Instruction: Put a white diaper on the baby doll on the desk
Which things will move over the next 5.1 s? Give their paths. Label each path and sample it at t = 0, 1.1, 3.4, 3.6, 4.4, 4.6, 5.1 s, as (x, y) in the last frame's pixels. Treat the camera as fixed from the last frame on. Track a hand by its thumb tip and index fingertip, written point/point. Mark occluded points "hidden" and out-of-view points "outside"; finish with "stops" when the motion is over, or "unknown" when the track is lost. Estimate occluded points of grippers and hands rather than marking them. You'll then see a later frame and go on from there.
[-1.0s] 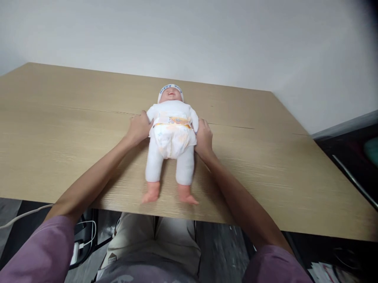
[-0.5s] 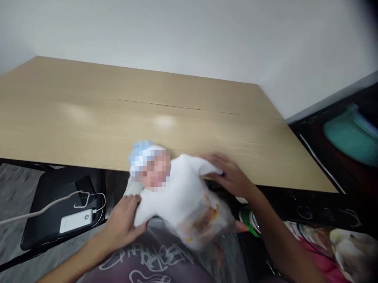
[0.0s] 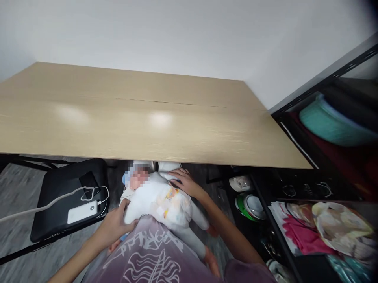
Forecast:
white diaper with orange print: (175, 206) (177, 209) (189, 196) (188, 196) (181, 192) stops
left hand: (135, 219)/(130, 208) (167, 201)/(168, 203) (184, 220)/(185, 209) (184, 219)/(185, 208) (183, 222)/(184, 209) (183, 224)/(187, 212) (174, 222)/(181, 216)
right hand: (171, 180)/(166, 174) (177, 182)/(175, 181) (167, 177)/(171, 166) unknown

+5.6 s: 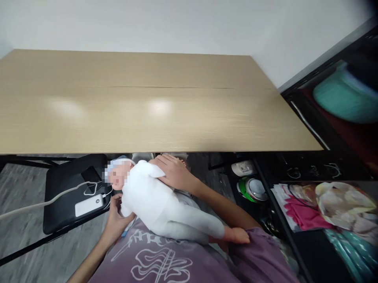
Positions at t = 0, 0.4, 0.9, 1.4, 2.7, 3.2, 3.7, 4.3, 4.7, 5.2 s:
baby doll in white outfit: (157, 202) (168, 190) (168, 147) (163, 121) (162, 94) (161, 93) (161, 93) (161, 92) (160, 87) (160, 87)
left hand: (136, 209)/(123, 197) (135, 188)/(121, 168) (142, 137)/(135, 131) (142, 111)/(134, 109) (137, 94)/(132, 86) (132, 92)/(128, 83) (133, 94)/(129, 84) (132, 95)/(128, 84) (139, 118)/(135, 108) (178, 169)/(172, 168)
right hand: (154, 173)/(148, 165) (189, 158)/(183, 148) (191, 132)/(192, 129) (185, 115)/(187, 111) (183, 94)/(187, 89) (187, 92)/(188, 87) unknown

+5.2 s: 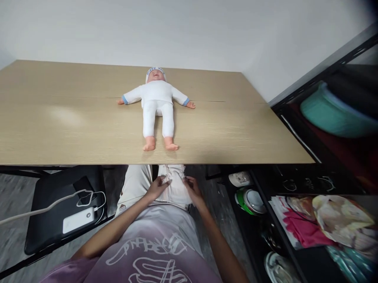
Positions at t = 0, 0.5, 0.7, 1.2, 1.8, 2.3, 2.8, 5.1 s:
white diaper with orange print: (175, 186) (174, 213) (163, 194) (160, 190) (159, 187) (157, 163) (159, 161) (157, 127)
left hand: (175, 181)/(168, 179) (164, 258)/(160, 229) (156, 214)/(147, 194) (157, 195)/(148, 186) (156, 197)/(147, 187) (133, 135)/(135, 126) (160, 141)/(171, 143) (158, 129)/(161, 117)

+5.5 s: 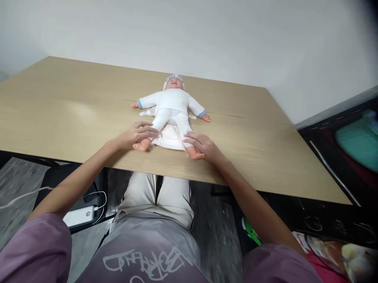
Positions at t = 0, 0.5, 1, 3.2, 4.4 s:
white diaper with orange print: (170, 135) (170, 135) (170, 135) (173, 112) (173, 113)
left hand: (149, 144)/(158, 137) (149, 140)/(160, 140) (154, 146)/(161, 139) (170, 93)/(169, 99) (166, 98)/(164, 104)
right hand: (194, 145)/(182, 142) (197, 144)/(184, 142) (178, 153)/(178, 138) (180, 99)/(186, 102) (181, 99)/(186, 107)

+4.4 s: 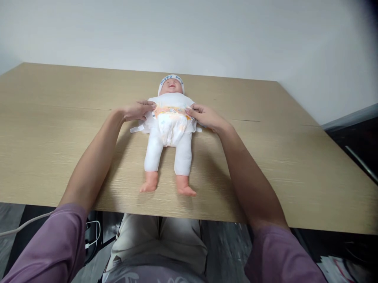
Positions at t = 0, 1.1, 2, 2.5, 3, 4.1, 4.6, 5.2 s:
left hand: (161, 108)/(159, 114) (190, 120)/(186, 117) (191, 132)/(187, 114) (190, 130)/(187, 114) (190, 130)/(187, 114) (190, 130)/(186, 114) (150, 116)/(151, 109) (140, 128)/(134, 130)
right hand: (181, 108)/(188, 116) (194, 131)/(201, 132) (199, 121)/(203, 129) (181, 109)/(190, 119) unknown

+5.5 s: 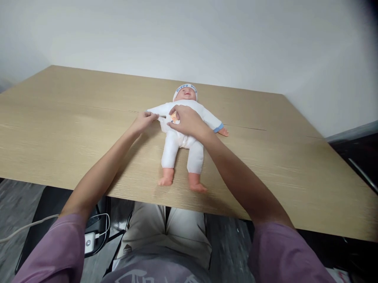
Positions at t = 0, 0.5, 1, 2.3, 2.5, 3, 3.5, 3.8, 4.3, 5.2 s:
left hand: (158, 115)/(152, 122) (176, 106)/(173, 119) (177, 112)/(170, 116) (184, 145)/(175, 144) (183, 145)/(175, 146) (181, 144)/(176, 144) (183, 144)/(177, 141) (182, 144)/(177, 141) (180, 144)/(176, 141) (182, 145)/(174, 138)
right hand: (169, 124)/(170, 116) (173, 117)/(172, 104) (174, 113)/(174, 103) (188, 148)/(190, 150) (187, 148)/(190, 153) (186, 151)/(188, 150) (191, 146)/(192, 144) (190, 147)/(190, 146) (185, 151)/(190, 146) (192, 143)/(198, 144)

